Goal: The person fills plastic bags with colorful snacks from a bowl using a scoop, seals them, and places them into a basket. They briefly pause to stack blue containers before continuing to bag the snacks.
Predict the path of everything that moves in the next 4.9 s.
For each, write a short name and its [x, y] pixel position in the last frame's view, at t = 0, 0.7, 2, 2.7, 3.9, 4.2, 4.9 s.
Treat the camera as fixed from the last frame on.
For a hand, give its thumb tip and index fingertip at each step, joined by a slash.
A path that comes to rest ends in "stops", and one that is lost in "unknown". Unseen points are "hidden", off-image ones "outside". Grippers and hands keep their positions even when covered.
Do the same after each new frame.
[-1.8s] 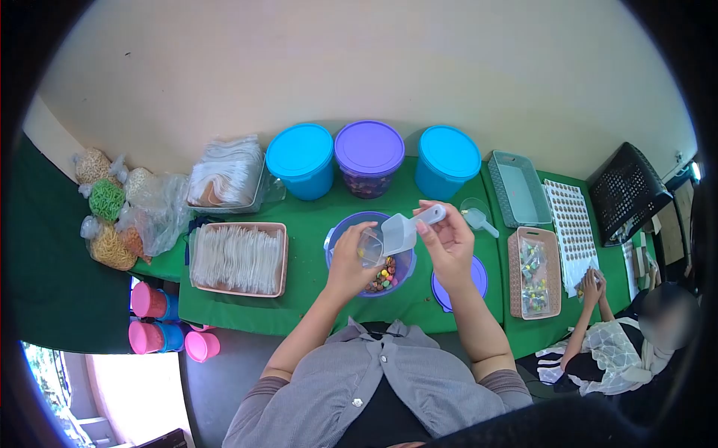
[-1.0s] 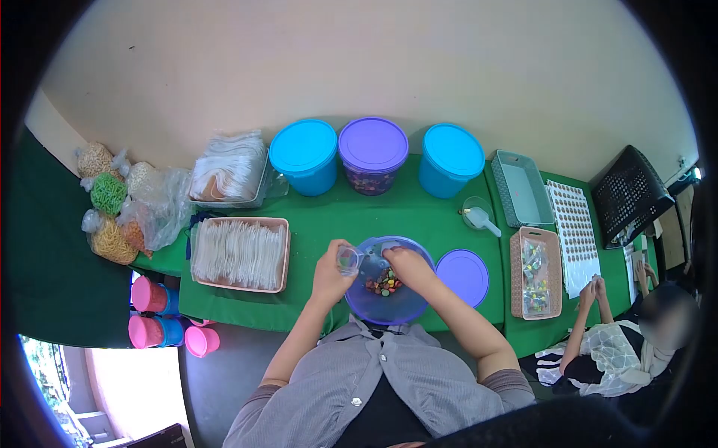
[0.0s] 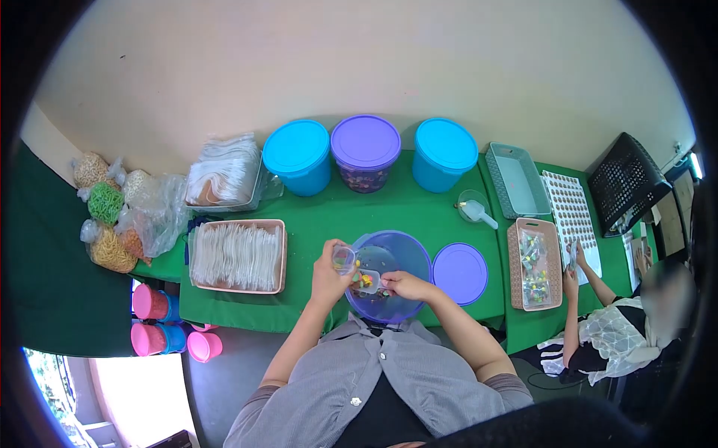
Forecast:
translucent white plastic scoop: [371, 282] [406, 262] [411, 253] [379, 282] [370, 273] stops
open purple plastic tub: [389, 277] [373, 267] stops
clear zip bag: [343, 260] [320, 251] [373, 262] [331, 244] [452, 256] [534, 256] [534, 264]
left hand: [355, 267]/[343, 246] [334, 253]/[317, 238] [386, 274]/[373, 240] [315, 232]/[331, 223] [349, 244]/[358, 240] [266, 255]/[260, 249] [254, 262]/[250, 263]
right hand: [383, 283]/[383, 290] [424, 267]/[422, 274] [424, 256]/[425, 249] [390, 294]/[395, 286] [473, 249]/[469, 245] [545, 254]/[549, 250] [505, 226]/[505, 217]

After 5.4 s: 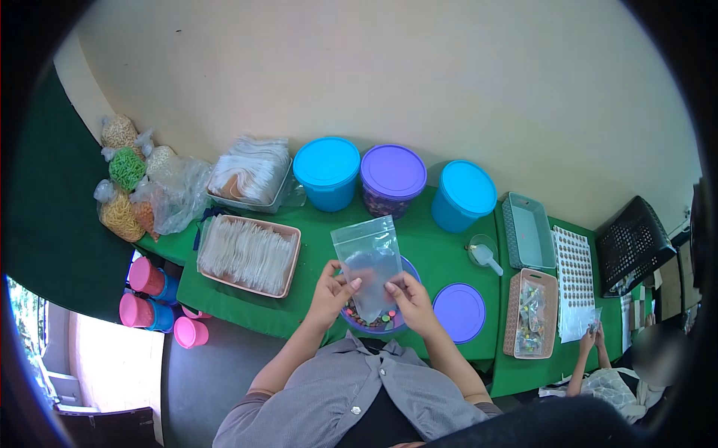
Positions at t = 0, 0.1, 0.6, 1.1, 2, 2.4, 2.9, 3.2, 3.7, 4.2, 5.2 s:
open purple plastic tub: [379, 296] [379, 296] [379, 296] [379, 296] [379, 296] [379, 296] [379, 296] [379, 296] [379, 296] [381, 291] [398, 301]
clear zip bag: [369, 263] [367, 281] [372, 293] [364, 302] [359, 304] [368, 299] [361, 301] [354, 298] [317, 273] [335, 276] [358, 284]
left hand: [357, 280]/[351, 268] [355, 277]/[347, 261] [371, 300]/[366, 289] [381, 314]/[391, 280] [380, 306]/[361, 285] [367, 290]/[347, 280] [368, 297]/[350, 271] [360, 298]/[342, 268] [336, 271]/[323, 265] [348, 284]/[340, 271] [368, 288]/[366, 277]
right hand: [388, 289]/[384, 287] [388, 299]/[386, 298] [395, 304]/[397, 285] [385, 308]/[393, 314] [385, 308]/[375, 314] [397, 290]/[391, 301] [361, 326]/[375, 280] [363, 324]/[364, 292] [376, 302]/[374, 277] [388, 310]/[380, 296] [385, 306]/[382, 296]

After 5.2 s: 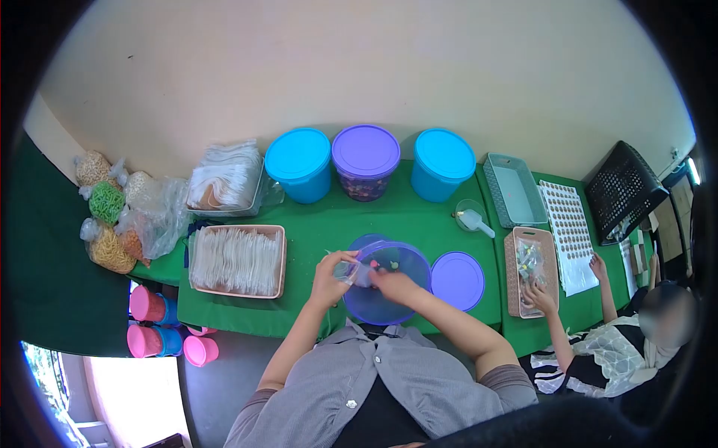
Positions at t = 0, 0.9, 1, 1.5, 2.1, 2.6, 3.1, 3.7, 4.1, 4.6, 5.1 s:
translucent white plastic scoop: [363, 276] [407, 266] [400, 274] [381, 288] [383, 269] [389, 258] [392, 252] [391, 259] [390, 258] [388, 264] [407, 224]
open purple plastic tub: [387, 280] [400, 283] [401, 284] [404, 283] [405, 280] [397, 272] [373, 259] stops
clear zip bag: [347, 270] [365, 274] [368, 275] [366, 279] [362, 275] [345, 268] [330, 265] [311, 261] [343, 250] [328, 263] [358, 244]
left hand: [357, 272]/[353, 261] [376, 278]/[371, 267] [377, 278]/[373, 267] [377, 277]/[371, 269] [371, 275]/[363, 266] [357, 267]/[347, 260] [343, 263]/[334, 258] [326, 254]/[311, 251] [355, 254]/[343, 238] [369, 277]/[367, 250] [392, 253]/[383, 225]
right hand: [380, 287]/[375, 277] [409, 272]/[408, 267] [409, 280]/[408, 276] [385, 290]/[384, 289] [384, 266]/[376, 270] [394, 268]/[386, 272] [405, 260]/[396, 266] [405, 265]/[398, 270] [409, 260]/[402, 263] [406, 254]/[404, 254] [420, 221]/[419, 205]

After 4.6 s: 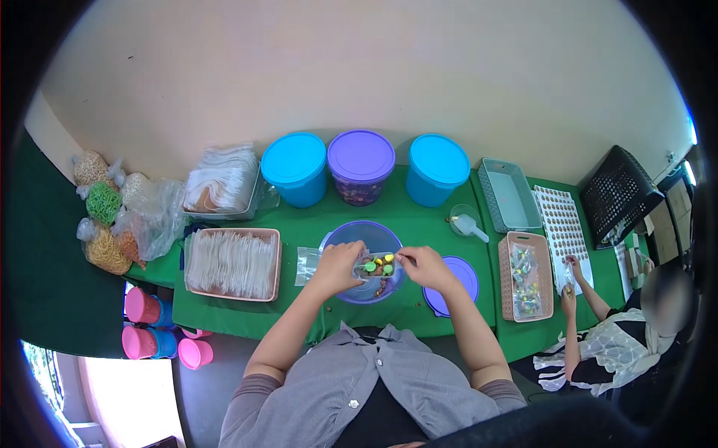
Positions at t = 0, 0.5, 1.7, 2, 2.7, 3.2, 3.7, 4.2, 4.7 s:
translucent white plastic scoop: [381, 265] [401, 230] [399, 233] [410, 224] [372, 251] [383, 261] [389, 276] [364, 286] [371, 255]
open purple plastic tub: [362, 261] [362, 261] [362, 261] [362, 261] [370, 276] [381, 278] [387, 280] [388, 281] [379, 269]
clear zip bag: [322, 267] [352, 248] [365, 251] [309, 246] [330, 261] [349, 264] [354, 264] [351, 266] [332, 255]
left hand: [363, 280]/[361, 253] [386, 257]/[377, 229] [380, 257]/[368, 235] [297, 217]/[293, 212] [342, 267]/[332, 250] [357, 272]/[349, 253] [364, 273]/[357, 254] [363, 272]/[356, 254] [345, 258]/[335, 244]
right hand: [400, 257]/[398, 258] [414, 224]/[413, 209] [421, 221]/[410, 208] [447, 218]/[432, 204] [382, 265]/[376, 259] [392, 277]/[388, 273] [405, 283]/[403, 282] [372, 291]/[369, 289] [381, 270]/[371, 270]

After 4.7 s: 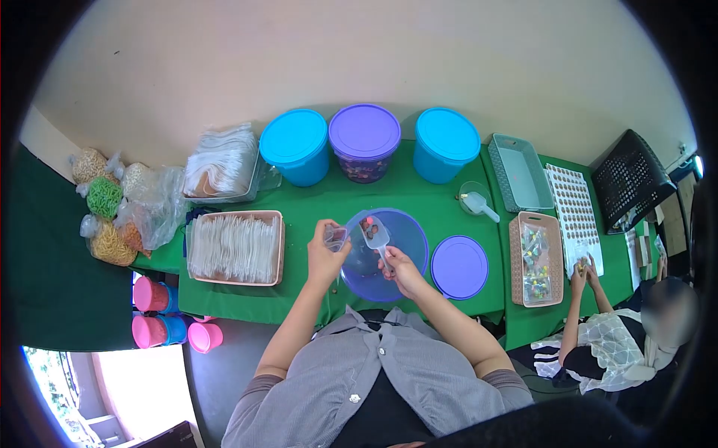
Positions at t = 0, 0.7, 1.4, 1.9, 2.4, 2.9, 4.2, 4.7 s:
translucent white plastic scoop: [376, 236] [407, 223] [415, 238] [443, 216] [477, 202] stops
clear zip bag: [334, 239] [317, 235] [381, 243] [376, 245] [352, 237] [358, 247] [389, 285] [397, 289]
left hand: [348, 242]/[337, 227] [337, 227]/[313, 218] [396, 258]/[385, 223] [393, 252]/[373, 228] [349, 237]/[351, 220] [348, 233]/[349, 228] [379, 271]/[378, 268] [379, 275]/[383, 275]
right hand: [386, 252]/[376, 252] [429, 234]/[425, 234] [427, 246]/[430, 234] [463, 214]/[464, 208] [492, 209]/[487, 206] [467, 212]/[488, 201] [410, 275]/[402, 272] [417, 271]/[403, 274]

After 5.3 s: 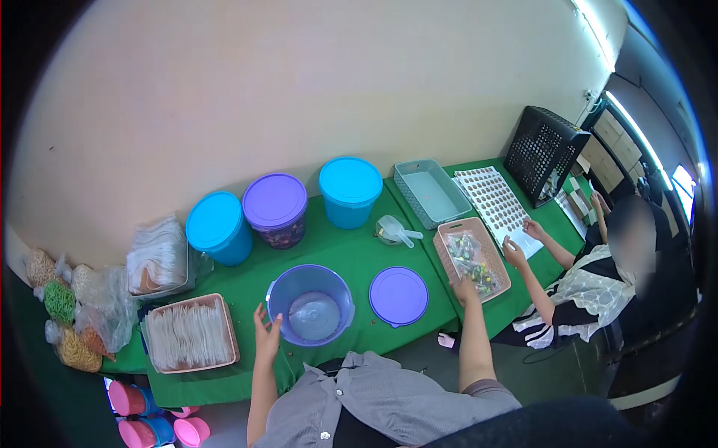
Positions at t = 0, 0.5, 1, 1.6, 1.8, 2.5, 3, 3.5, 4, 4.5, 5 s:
left hand: [277, 316]/[262, 305] [279, 315]/[272, 303] [263, 321]/[264, 318] [288, 358]/[286, 354] [269, 342]/[266, 340] [254, 374]/[252, 368] [262, 377]/[259, 376] [253, 335]/[249, 332] [242, 356]/[230, 347] [219, 401]/[226, 398] [218, 406]/[223, 406]
right hand: [456, 279]/[463, 270] [401, 300]/[425, 270] [373, 325]/[368, 316] [339, 351]/[330, 347] [318, 332]/[309, 324] [328, 353]/[313, 349] [278, 355]/[270, 347] [294, 363]/[282, 358] [415, 304]/[416, 290] [449, 319]/[440, 323] [452, 323]/[459, 323]

